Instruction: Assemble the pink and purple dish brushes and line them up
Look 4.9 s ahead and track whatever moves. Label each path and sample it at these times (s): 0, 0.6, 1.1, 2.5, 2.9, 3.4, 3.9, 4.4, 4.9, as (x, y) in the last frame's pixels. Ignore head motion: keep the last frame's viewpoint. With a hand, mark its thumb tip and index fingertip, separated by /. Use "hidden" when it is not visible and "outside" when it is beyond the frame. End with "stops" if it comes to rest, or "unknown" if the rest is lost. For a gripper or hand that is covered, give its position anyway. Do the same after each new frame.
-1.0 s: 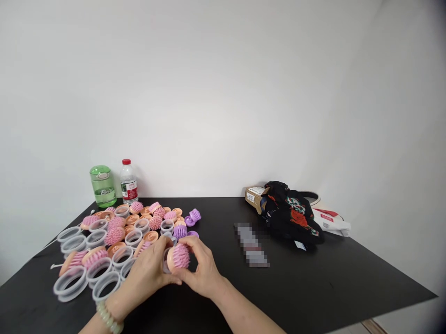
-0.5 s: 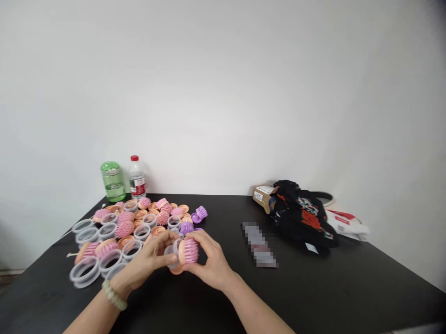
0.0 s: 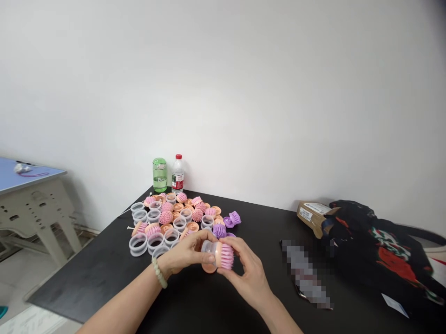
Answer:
pink brush head: (224, 255) (229, 254) (235, 249) (196, 220) (204, 235) (210, 241) (205, 256) (213, 251) (216, 251)
clear plastic brush body: (209, 252) (215, 252) (221, 247) (206, 235) (214, 242) (218, 247) (215, 255) (224, 254) (227, 254)
orange brush cap: (209, 267) (209, 267) (209, 267) (209, 267) (226, 252) (227, 250) (224, 256) (233, 255) (235, 257)
left hand: (218, 262)/(219, 247) (224, 259)/(222, 251) (224, 260)/(222, 236) (203, 224)/(196, 211) (215, 245)/(209, 229) (221, 247)/(214, 239) (216, 234)/(216, 258) (226, 272)/(220, 243) (228, 271)/(215, 240)
right hand: (220, 264)/(222, 243) (222, 259)/(224, 248) (227, 252)/(228, 242) (210, 272)/(213, 249) (229, 261)/(221, 243) (221, 258)/(223, 240) (232, 258)/(217, 252) (224, 253)/(226, 253) (226, 262)/(218, 242)

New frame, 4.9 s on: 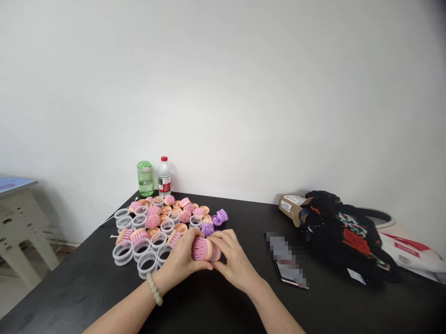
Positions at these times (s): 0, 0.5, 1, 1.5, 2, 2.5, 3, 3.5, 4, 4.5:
pink brush head: (201, 249) (240, 218) (258, 200) (260, 195) (263, 197) stops
clear plastic brush body: (214, 251) hidden hidden hidden (262, 201) stops
orange brush cap: (219, 252) hidden hidden hidden (262, 205) stops
purple brush head: (222, 216) (222, 216) (222, 216) (222, 216) (224, 217) (224, 232) (214, 246) (216, 252) (216, 254) (213, 258)
clear plastic brush body: (195, 234) (195, 234) (195, 234) (195, 234) (198, 239) (202, 243) (199, 247) (200, 250) (201, 251) (200, 256)
left hand: (215, 267)/(203, 239) (212, 288)/(220, 270) (212, 277)/(214, 277) (213, 284)/(210, 286) (195, 242)/(203, 239) (205, 253)/(202, 235) (215, 267)/(206, 239) (214, 263)/(210, 244) (209, 242)/(207, 248) (206, 236)/(208, 254)
right hand: (214, 259)/(205, 241) (239, 225)/(242, 224) (256, 203)/(261, 203) (248, 199)/(252, 198) (221, 221)/(224, 212) (222, 236)/(226, 223) (214, 255)/(214, 233) (214, 262)/(213, 240) (211, 263)/(211, 244) (215, 263)/(206, 251)

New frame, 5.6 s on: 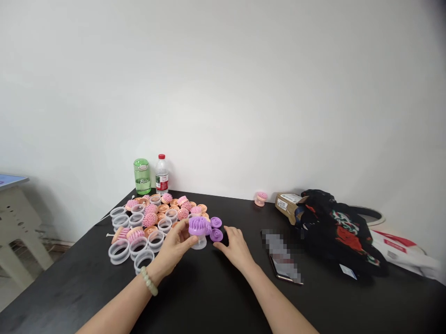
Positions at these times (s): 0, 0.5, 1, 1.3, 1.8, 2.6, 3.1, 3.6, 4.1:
purple brush head: (199, 226) (194, 234) (194, 242) (194, 243) (194, 244) (192, 255) (196, 246) (206, 260) (204, 252)
clear plastic brush body: (199, 241) (206, 243) (208, 242) (208, 245) (207, 248) (203, 254) (209, 246) (217, 257) (214, 254)
purple brush cap: (216, 236) (217, 242) (216, 244) (214, 246) (213, 248) (211, 257) (215, 246) (222, 262) (221, 255)
left hand: (201, 235)/(200, 222) (204, 244)/(197, 224) (208, 249)/(202, 235) (208, 250)/(202, 238) (207, 246)/(201, 242) (203, 237)/(202, 251) (209, 259)/(205, 239) (213, 270)/(219, 251) (206, 265)/(208, 237)
right hand: (216, 241)/(220, 229) (219, 252)/(213, 234) (209, 255)/(211, 233) (207, 257)/(212, 236) (208, 258)/(210, 238) (217, 258)/(205, 252) (211, 258)/(212, 237) (215, 238)/(211, 250) (214, 241)/(211, 247)

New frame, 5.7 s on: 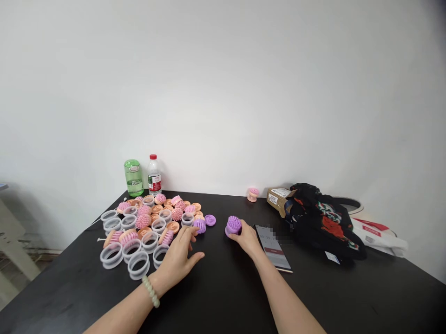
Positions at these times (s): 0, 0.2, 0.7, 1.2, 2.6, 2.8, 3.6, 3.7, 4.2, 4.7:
purple brush head: (234, 224) (236, 219) (243, 201) (245, 193) (239, 193) stops
clear plastic brush body: (232, 230) (234, 226) (241, 207) (244, 197) (239, 198) stops
purple brush cap: (231, 234) (233, 229) (239, 210) hidden (238, 201) stops
purple brush head: (199, 225) (199, 225) (199, 225) (199, 225) (200, 239) (181, 240) (210, 235) (207, 238) (200, 238) (201, 241)
clear plastic brush body: (187, 220) (187, 220) (187, 220) (187, 220) (187, 220) (187, 220) (190, 234) (193, 236) (190, 239) (191, 242)
left hand: (199, 251)/(201, 233) (198, 252)/(202, 234) (194, 252)/(203, 234) (190, 245)/(202, 232) (171, 230)/(175, 229) (171, 228)/(175, 228) (189, 243)/(189, 229) (193, 246)/(192, 230) (194, 247)/(194, 231) (193, 237)/(194, 236)
right hand: (231, 235)/(233, 226) (235, 230)/(237, 225) (239, 205)/(244, 204) (241, 194)/(245, 192) (197, 238)/(196, 225) (177, 240)/(176, 231) (216, 224)/(207, 222) (211, 225)/(204, 225) (209, 230)/(199, 225) (198, 251)/(199, 233)

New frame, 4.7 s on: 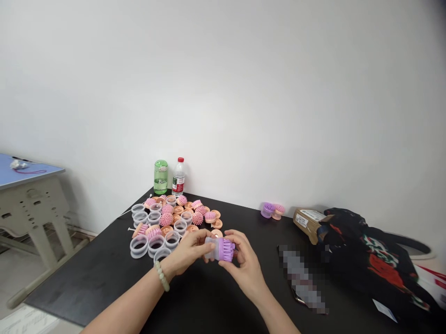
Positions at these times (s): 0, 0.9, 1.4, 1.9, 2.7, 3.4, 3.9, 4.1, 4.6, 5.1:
purple brush head: (226, 250) (227, 258) (223, 244) (225, 246) (223, 244) (212, 233) (207, 234) (210, 238) stops
clear plastic brush body: (212, 249) (214, 250) (209, 243) (211, 243) (210, 242) (204, 242) (217, 244) (220, 246) (219, 241) (218, 242)
left hand: (219, 244)/(218, 243) (222, 260)/(223, 246) (221, 251)/(215, 236) (222, 254)/(216, 237) (222, 253)/(216, 238) (216, 244)/(213, 225) (218, 246)/(211, 229) (220, 250)/(212, 234) stops
right hand: (221, 259)/(223, 241) (222, 246)/(219, 251) (221, 254)/(225, 233) (226, 251)/(230, 228) (226, 255)/(227, 228) (231, 244)/(233, 228) (230, 254)/(224, 236) (225, 258)/(221, 235) (222, 253)/(224, 236) (222, 255)/(224, 233)

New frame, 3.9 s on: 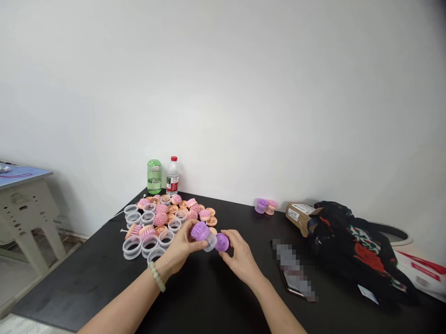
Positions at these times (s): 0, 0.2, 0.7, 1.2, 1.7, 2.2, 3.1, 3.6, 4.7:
purple brush head: (199, 232) (203, 235) (201, 233) (201, 234) (204, 237) (206, 239) (234, 225) (248, 209) (252, 200)
clear plastic brush body: (210, 241) (214, 243) (212, 237) (211, 238) (215, 240) (218, 243) (236, 235) (246, 215) (250, 205)
purple brush cap: (222, 242) (219, 245) (218, 241) (217, 241) (221, 243) (224, 246) (237, 239) hidden (249, 208)
left hand: (211, 243)/(205, 227) (214, 248)/(205, 232) (213, 243)/(205, 233) (213, 244)/(205, 233) (216, 254)/(203, 238) (218, 254)/(206, 236) (218, 259)/(216, 227) (207, 260)/(221, 233) (212, 267)/(208, 265)
right hand: (225, 251)/(219, 233) (219, 255)/(215, 233) (215, 250)/(217, 233) (215, 252)/(217, 230) (220, 252)/(219, 232) (230, 234)/(218, 237) (231, 238)/(233, 227) (245, 215)/(251, 215) (203, 219)/(204, 211)

